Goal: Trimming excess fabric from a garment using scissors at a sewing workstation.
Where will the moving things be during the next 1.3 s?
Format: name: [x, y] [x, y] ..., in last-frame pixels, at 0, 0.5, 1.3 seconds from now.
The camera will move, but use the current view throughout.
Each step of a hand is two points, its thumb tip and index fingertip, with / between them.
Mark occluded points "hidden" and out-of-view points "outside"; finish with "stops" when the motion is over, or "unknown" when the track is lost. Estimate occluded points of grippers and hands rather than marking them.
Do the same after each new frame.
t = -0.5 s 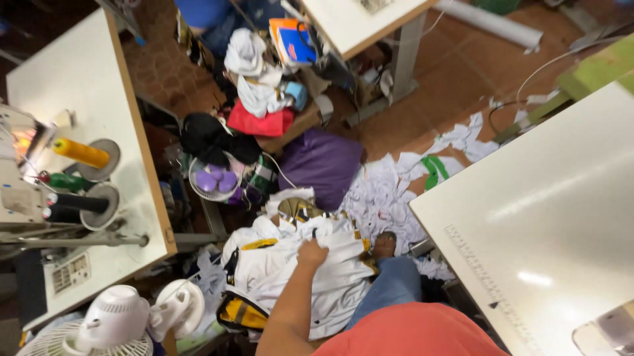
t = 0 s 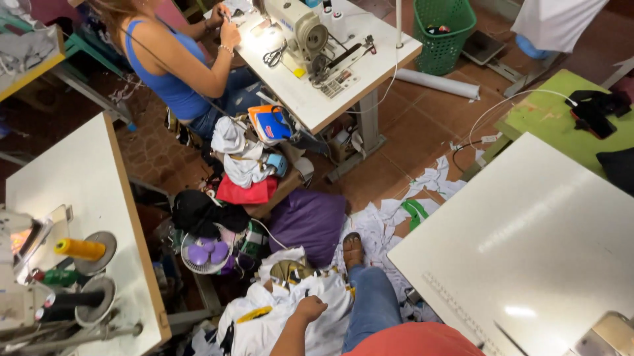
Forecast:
white garment with yellow and black trim: [282, 316] [290, 235] hidden
left hand: [326, 306]/[319, 312] [300, 219]/[296, 223] [291, 98]/[292, 103]

